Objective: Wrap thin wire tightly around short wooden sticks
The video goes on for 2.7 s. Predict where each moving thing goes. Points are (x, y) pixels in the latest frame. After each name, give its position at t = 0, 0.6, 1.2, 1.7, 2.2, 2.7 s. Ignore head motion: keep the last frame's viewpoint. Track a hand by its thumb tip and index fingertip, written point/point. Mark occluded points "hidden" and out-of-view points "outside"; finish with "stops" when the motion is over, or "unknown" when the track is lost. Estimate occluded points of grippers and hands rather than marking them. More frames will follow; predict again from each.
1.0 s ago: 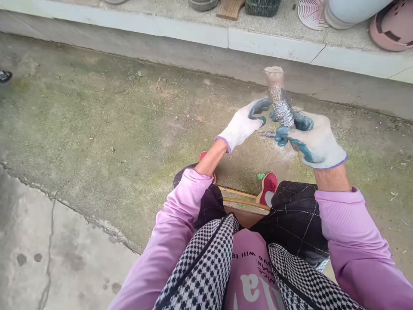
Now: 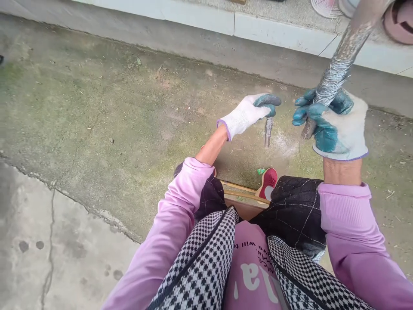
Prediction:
thick wire-wrapped wooden stick: (334, 76) (323, 82) (292, 90) (267, 114) (261, 134) (253, 132)
thin wire-wrapped wooden stick: (268, 129) (281, 142) (277, 136) (278, 128) (280, 120) hidden
left hand: (269, 113)/(280, 107) (279, 114)/(289, 109) (264, 111)/(266, 113) (261, 125)/(256, 130) (257, 128)/(249, 127) (247, 127)/(241, 129)
right hand: (301, 110)/(308, 104) (291, 115)/(299, 111) (277, 106)/(281, 102) (269, 128)/(272, 125) (265, 145)/(263, 142) (263, 138)/(260, 139)

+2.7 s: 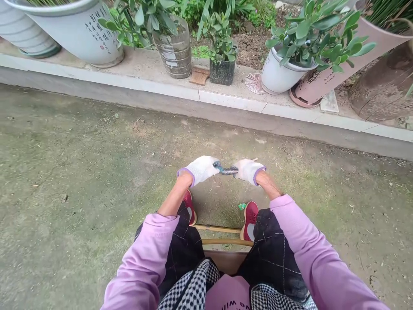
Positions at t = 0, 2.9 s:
left hand: (219, 170)/(214, 172) (231, 169)/(229, 168)

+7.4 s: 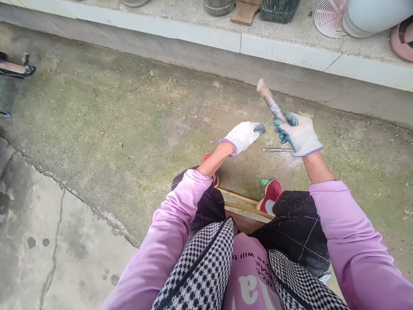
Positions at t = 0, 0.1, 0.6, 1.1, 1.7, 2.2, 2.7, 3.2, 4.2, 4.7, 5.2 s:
thick wire-wrapped wooden stick: (276, 109) (278, 111) (263, 147) (290, 104) (269, 142) (281, 109) (270, 129) (270, 134) (281, 110) (300, 99) (274, 130)
left hand: (261, 133)/(263, 139) (261, 137)/(261, 143) (255, 135)/(258, 136) (264, 144)/(269, 144) (248, 135)/(248, 140) (262, 139)/(260, 142) (258, 134)/(254, 138) (259, 130)/(258, 135) (259, 140)/(264, 143) (261, 138)/(272, 135) (250, 132)/(252, 135)
right hand: (268, 121)/(276, 124) (273, 123)/(278, 126) (267, 157)/(274, 156) (278, 119)/(284, 120) (273, 153)/(277, 152) (271, 123)/(276, 124) (277, 137)/(278, 138) (276, 142)/(278, 142) (276, 124)/(283, 122) (286, 115)/(295, 112) (281, 139)/(282, 139)

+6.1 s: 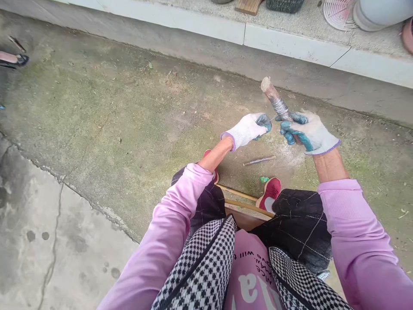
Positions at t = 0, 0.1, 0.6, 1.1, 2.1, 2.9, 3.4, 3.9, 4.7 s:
thick wire-wrapped wooden stick: (281, 108) (282, 108) (278, 113) (284, 109) (280, 117) (308, 97) (314, 95) (284, 121) (297, 101)
left hand: (267, 129)/(266, 129) (266, 127)/(268, 128) (265, 132)/(262, 136) (263, 138)/(265, 139) (262, 140)/(262, 142) (270, 140)/(269, 142) (273, 136)/(273, 135) (264, 127)/(266, 127) (270, 139)/(269, 139)
right hand: (271, 126)/(278, 121) (271, 126)/(279, 122) (276, 124)/(281, 121) (282, 123)/(288, 121) (284, 128)/(286, 129) (290, 119)/(300, 116) (303, 112)/(309, 110) (287, 131)/(290, 132) (286, 117)/(293, 116)

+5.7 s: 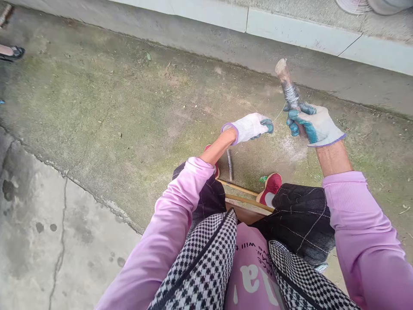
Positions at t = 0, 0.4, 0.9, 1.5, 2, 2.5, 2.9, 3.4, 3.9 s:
thick wire-wrapped wooden stick: (292, 96) (274, 122) (279, 118) (317, 86) (268, 131) (302, 101) (291, 99) (265, 133) (276, 114)
left hand: (268, 133)/(268, 135) (264, 133)/(265, 137) (263, 126)/(261, 128) (267, 142)/(267, 144) (266, 121)/(266, 124) (262, 119)/(264, 123) (268, 140)/(262, 140) (258, 123)/(260, 127) (264, 131)/(262, 133)
right hand: (278, 114)/(289, 112) (280, 132)/(283, 132) (275, 136)/(279, 130) (299, 101)/(308, 101) (277, 141)/(279, 140) (286, 126)/(288, 119) (281, 115)/(291, 112) (270, 144)/(275, 141) (270, 131)/(277, 128)

